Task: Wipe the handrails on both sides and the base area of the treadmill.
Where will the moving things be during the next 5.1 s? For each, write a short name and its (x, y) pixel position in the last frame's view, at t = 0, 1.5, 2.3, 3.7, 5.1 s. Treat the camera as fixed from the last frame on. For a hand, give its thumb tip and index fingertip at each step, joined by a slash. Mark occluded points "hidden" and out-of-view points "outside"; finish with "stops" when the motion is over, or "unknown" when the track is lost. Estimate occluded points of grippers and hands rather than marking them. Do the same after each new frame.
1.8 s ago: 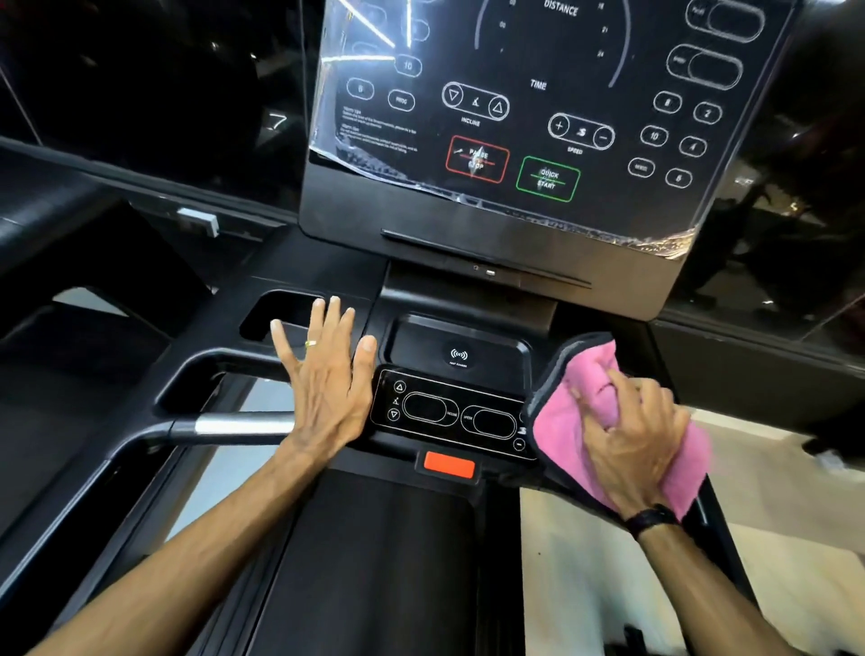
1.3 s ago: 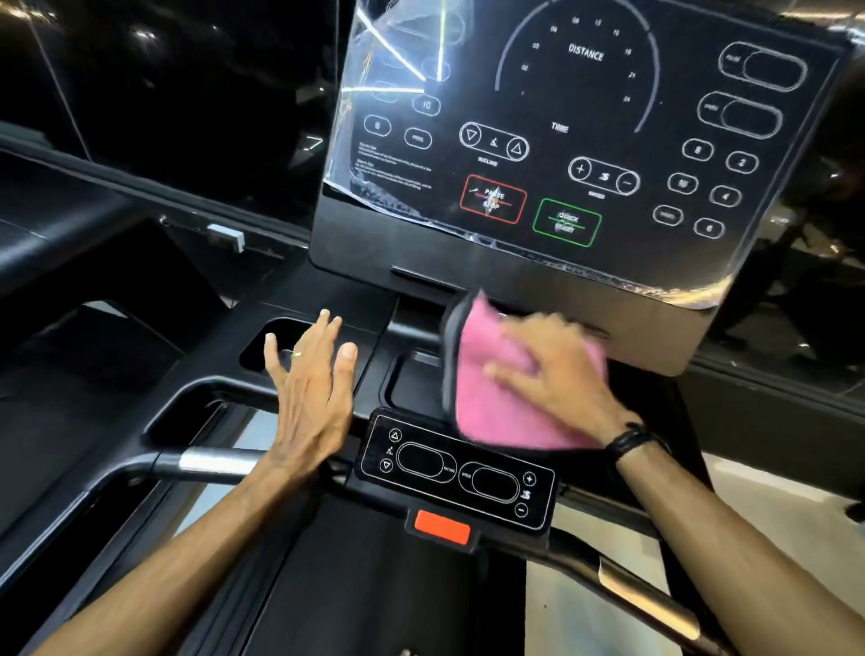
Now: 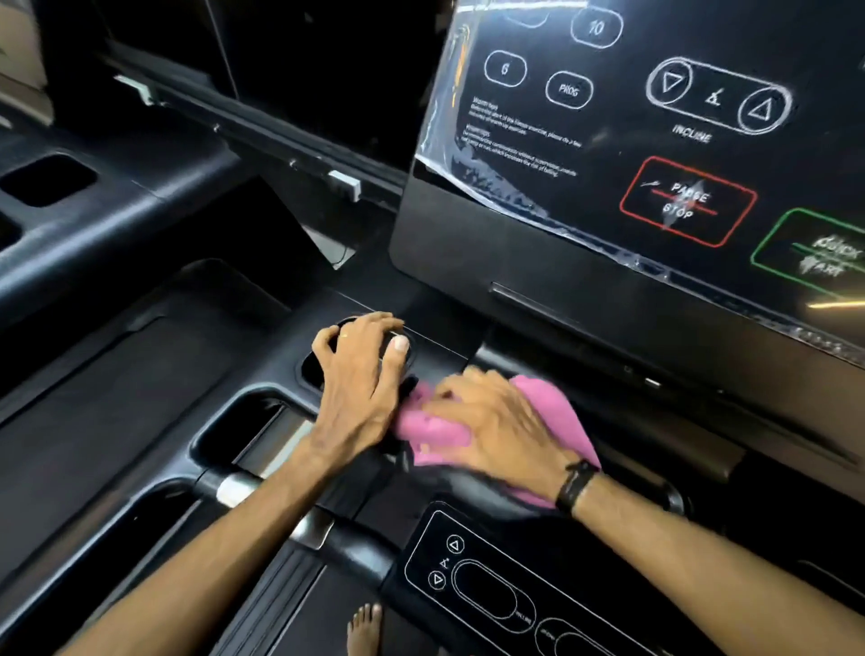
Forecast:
pink and grey cleaning cloth: (493, 440) (666, 532) (721, 601) outside outside
left hand: (393, 334)/(404, 327) (477, 345)/(473, 358) (602, 455)/(604, 445) (835, 607)/(825, 543) outside/(855, 585)
right hand: (422, 435)/(425, 416) (606, 486)/(591, 465) (666, 546)/(669, 520) outside outside

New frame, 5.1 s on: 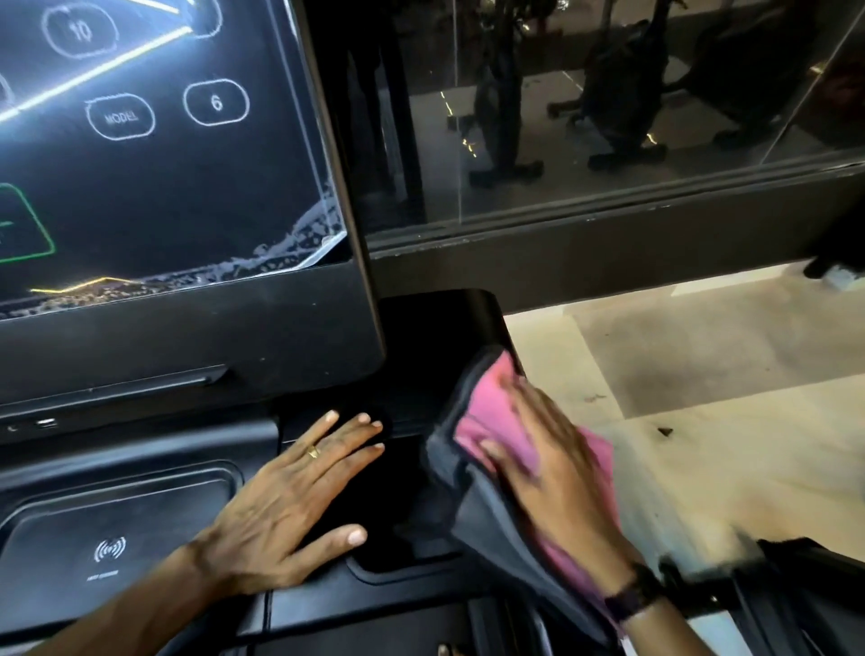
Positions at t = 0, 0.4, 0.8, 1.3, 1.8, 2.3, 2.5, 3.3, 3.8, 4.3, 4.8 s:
pink and grey cleaning cloth: (520, 480) (476, 349) (478, 344) (363, 454) (406, 630) (408, 504) (423, 493) (420, 531) (425, 556) outside outside
left hand: (368, 521)/(381, 439) (362, 527)/(376, 443) (356, 527)/(360, 463) (215, 520)/(188, 536) (176, 630)/(176, 627) (241, 554)/(251, 556) (280, 514)/(280, 528) (163, 538)/(191, 543) (222, 600)/(306, 574) outside outside
right hand: (494, 425)/(508, 377) (437, 322)/(457, 293) (436, 296)/(460, 290) (306, 411)/(307, 388) (373, 637)/(353, 566) (319, 571)/(375, 482) (321, 538)/(367, 528) (309, 498)/(369, 503) (409, 464)/(412, 480) outside/(597, 653) outside/(616, 641)

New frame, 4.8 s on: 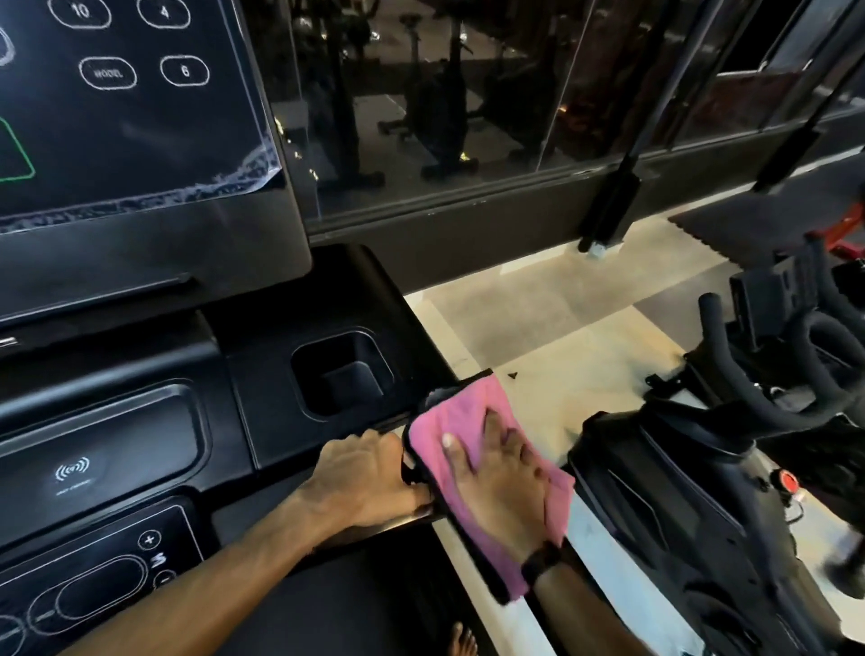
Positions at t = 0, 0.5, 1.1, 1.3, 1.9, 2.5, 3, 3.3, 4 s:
pink and grey cleaning cloth: (484, 476) (485, 455) (483, 453) (486, 426) (491, 423) (499, 437) (456, 402) (465, 410) (397, 523)
left hand: (437, 482)/(401, 458) (464, 517)/(415, 465) (439, 511)/(423, 486) (431, 510)/(422, 487) (442, 517)/(420, 427) (446, 514)/(426, 416) (471, 508)/(424, 411) (440, 443)/(404, 452) (190, 566)/(216, 566)
right hand: (455, 423)/(487, 414) (447, 424)/(485, 396) (454, 407)/(475, 396) (483, 391)/(475, 396) (492, 399)/(485, 409) (498, 413)/(487, 420) (438, 364)/(450, 353) (444, 428)/(427, 388) (328, 539)/(338, 490)

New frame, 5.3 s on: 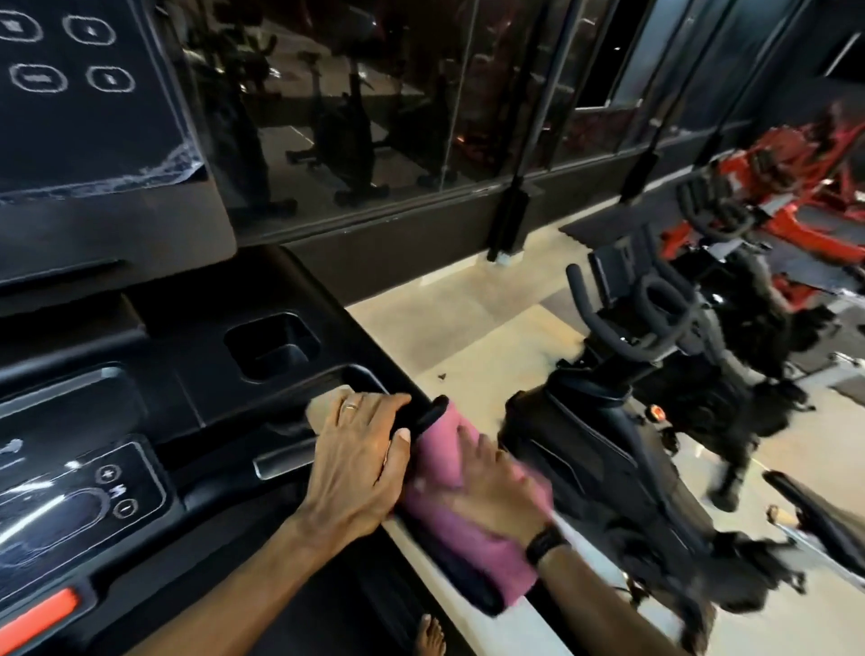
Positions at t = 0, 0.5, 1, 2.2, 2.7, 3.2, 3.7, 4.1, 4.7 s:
pink and grey cleaning cloth: (470, 500) (467, 484) (476, 490) (488, 476) (490, 470) (513, 484) (533, 499) (547, 540) (553, 544)
left hand: (401, 427)/(404, 405) (413, 427)/(412, 396) (436, 420)/(432, 392) (460, 413)/(449, 394) (471, 409)/(458, 392) (503, 420)/(492, 401) (525, 428)/(513, 409) (526, 434)/(515, 413) (530, 441)/(520, 420)
right hand: (421, 481)/(461, 415) (441, 423)/(463, 428) (451, 424)/(462, 424) (472, 431)/(475, 428) (483, 432)/(477, 452) (501, 437)/(490, 454) (522, 469)/(508, 476) (535, 483)/(528, 493) (541, 487)/(535, 496)

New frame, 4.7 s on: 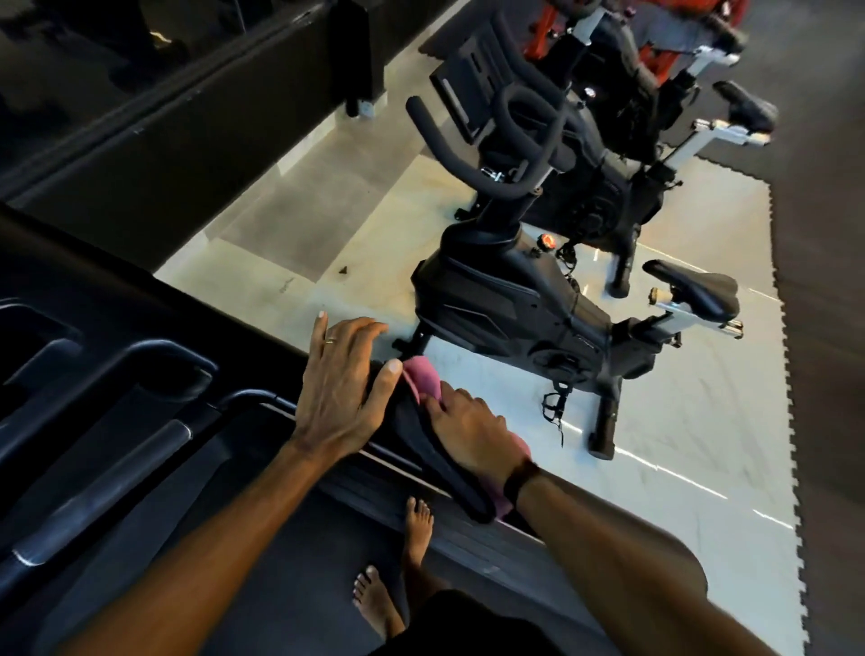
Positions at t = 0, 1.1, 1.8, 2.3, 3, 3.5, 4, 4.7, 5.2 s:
pink and grey cleaning cloth: (453, 440) (493, 447) (506, 438) (518, 445) (537, 465) (540, 465) (551, 463) (595, 496) (599, 482)
left hand: (391, 357)/(381, 331) (429, 369)/(411, 342) (464, 383)/(444, 353) (467, 391)/(447, 362) (505, 414)/(485, 381) (509, 417)/(485, 380) (564, 439)/(528, 394) (601, 462)/(546, 383) (633, 475)/(570, 404)
right hand: (425, 392)/(427, 396) (491, 423)/(487, 424) (492, 421)/(499, 423) (501, 426)/(494, 415) (527, 438)/(536, 455) (521, 428)/(527, 440) (538, 443)/(531, 440) (579, 469)/(603, 497) (589, 469)/(589, 489)

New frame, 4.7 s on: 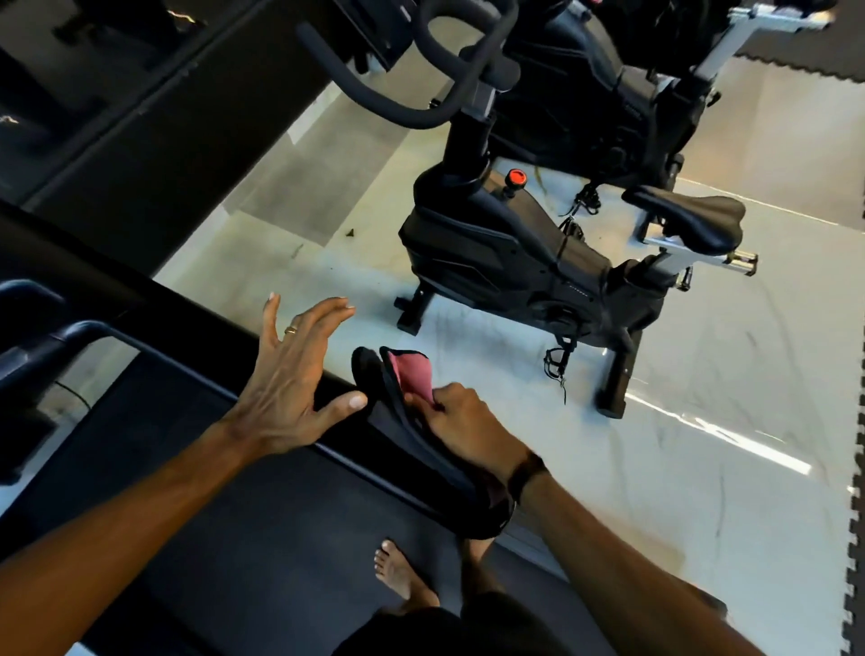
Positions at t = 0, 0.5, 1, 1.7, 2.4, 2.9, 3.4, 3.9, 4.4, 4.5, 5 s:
pink and grey cleaning cloth: (422, 426) (453, 417) (471, 440) (449, 498) (456, 505) (484, 500) (489, 524) (470, 507) (389, 486) (382, 484) (337, 475)
left hand: (370, 381)/(349, 306) (405, 395)/(374, 328) (405, 394)/(377, 336) (404, 414)/(392, 362) (416, 482)/(448, 416) (390, 526)/(448, 456) (383, 545)/(448, 465) (356, 519)/(427, 432) (292, 391)/(347, 331) (291, 392)/(337, 333) (136, 524)/(171, 448)
right hand: (407, 398)/(432, 427) (437, 402)/(447, 423) (440, 400)/(456, 442) (454, 476)/(483, 462) (487, 516)/(527, 501) (497, 542)/(478, 506) (440, 518)/(468, 498) (459, 496)/(513, 503) (347, 494)/(379, 452) (340, 497)/(362, 449) (302, 497)/(287, 438)

